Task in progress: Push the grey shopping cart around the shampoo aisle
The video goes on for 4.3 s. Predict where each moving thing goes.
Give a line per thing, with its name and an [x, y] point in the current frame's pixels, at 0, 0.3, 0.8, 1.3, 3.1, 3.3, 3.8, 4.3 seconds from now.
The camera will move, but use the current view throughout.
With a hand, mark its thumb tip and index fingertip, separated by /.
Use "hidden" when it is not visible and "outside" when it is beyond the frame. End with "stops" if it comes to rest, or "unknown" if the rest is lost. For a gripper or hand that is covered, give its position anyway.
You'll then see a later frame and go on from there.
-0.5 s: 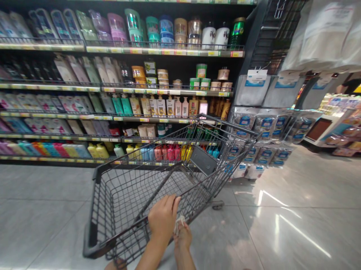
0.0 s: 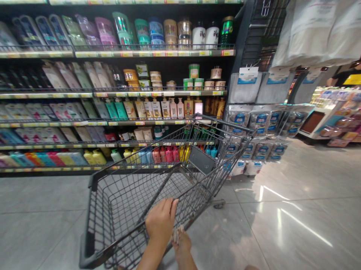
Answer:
grey wire shopping cart: [168, 189] [167, 190] [168, 190] [170, 192] [165, 198] [166, 197] [164, 198] [163, 199]
crumpled white wipe: [178, 235] [176, 234] [175, 230] [173, 233] [173, 245] [173, 237] [169, 245] hidden
left hand: [176, 201]/[172, 202] [175, 202]/[173, 202] [147, 221]/[150, 218] [143, 228]/[140, 236] [145, 233]/[144, 241] [145, 232]/[144, 240] [145, 235]/[144, 244] [146, 238]/[145, 249]
right hand: [178, 227]/[179, 230] [175, 224]/[179, 230] [173, 225]/[177, 226] [172, 230]/[176, 229] [171, 239]/[175, 240] [173, 236]/[174, 234] [168, 246]/[171, 241] unknown

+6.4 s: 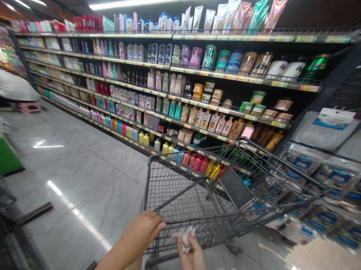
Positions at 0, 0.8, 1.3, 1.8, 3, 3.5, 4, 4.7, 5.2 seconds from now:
crumpled white wipe: [184, 237] [173, 249] [170, 257] [166, 266] [175, 248] [174, 250] [168, 259] [165, 267] [175, 259]
left hand: [165, 223]/[160, 231] [167, 224]/[162, 233] [167, 228]/[161, 238] [168, 226]/[162, 237] [167, 226]/[163, 238] [169, 228]/[163, 240] stops
right hand: [187, 234]/[189, 234] [173, 252]/[176, 251] unknown

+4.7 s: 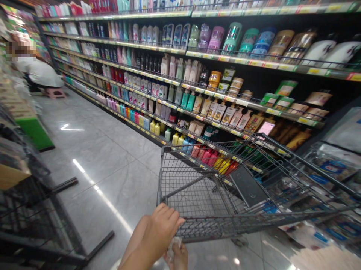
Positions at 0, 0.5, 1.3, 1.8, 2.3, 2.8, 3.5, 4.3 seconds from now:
grey wire shopping cart: [223, 195] [223, 195] [221, 199] [216, 198] [214, 196] stops
crumpled white wipe: [174, 248] [184, 242] [200, 232] [228, 221] [176, 205] [225, 210] [253, 209] [199, 202]
left hand: [182, 216]/[176, 226] [182, 217]/[177, 228] [174, 205]/[170, 218] [169, 204]/[166, 212] [167, 205]/[164, 215] [168, 204]/[164, 215] [165, 200]/[162, 211] [157, 195]/[153, 207]

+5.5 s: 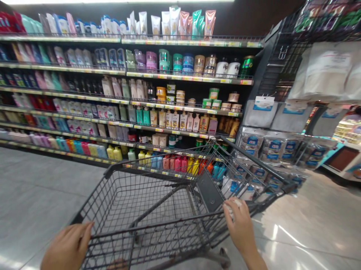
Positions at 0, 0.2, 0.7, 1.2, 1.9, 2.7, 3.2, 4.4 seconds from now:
grey wire shopping cart: [175, 208] [171, 206] [173, 208] [172, 203] [165, 201] [162, 200] [162, 202] [156, 201]
crumpled white wipe: [234, 206] [231, 210] [221, 216] [250, 215] [210, 220] [264, 241] [216, 225] [264, 254]
left hand: [99, 227]/[103, 223] [155, 227]/[162, 220] [211, 228]/[217, 217] [205, 225]/[208, 214] [170, 219]/[175, 215] [200, 233]/[205, 229] [199, 229]/[203, 230] [175, 243]/[182, 241]
right hand: [224, 209]/[223, 204] [225, 212]/[224, 203] [219, 220]/[215, 208] [247, 216]/[243, 207] [209, 228]/[199, 216] [257, 239]/[252, 226] [215, 229]/[209, 222] [254, 251]/[247, 255]

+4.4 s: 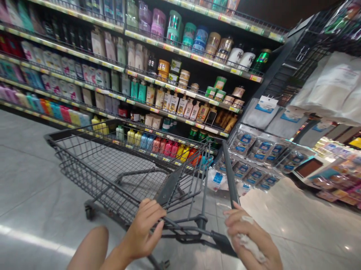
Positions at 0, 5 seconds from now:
crumpled white wipe: [247, 238] [179, 218]
right hand: [237, 235]/[231, 238] [179, 227]/[178, 215]

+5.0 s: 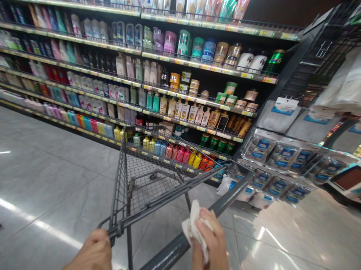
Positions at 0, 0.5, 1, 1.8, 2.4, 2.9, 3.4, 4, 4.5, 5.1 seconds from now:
grey wire shopping cart: hidden hidden [146, 184] [138, 188] [144, 187] [147, 186] [151, 185] stops
crumpled white wipe: [196, 227] [172, 247] [179, 192] [167, 206] [152, 217] [177, 193] [184, 188] [204, 178] [212, 172] [211, 171]
right hand: [196, 236]/[195, 223] [192, 251]/[182, 249] [188, 200]/[175, 191] [180, 211]/[158, 210] [171, 221]/[145, 220] [192, 200]/[174, 202] [187, 196]/[184, 196] [215, 183]/[200, 177] [218, 176]/[208, 177] [218, 178]/[204, 174]

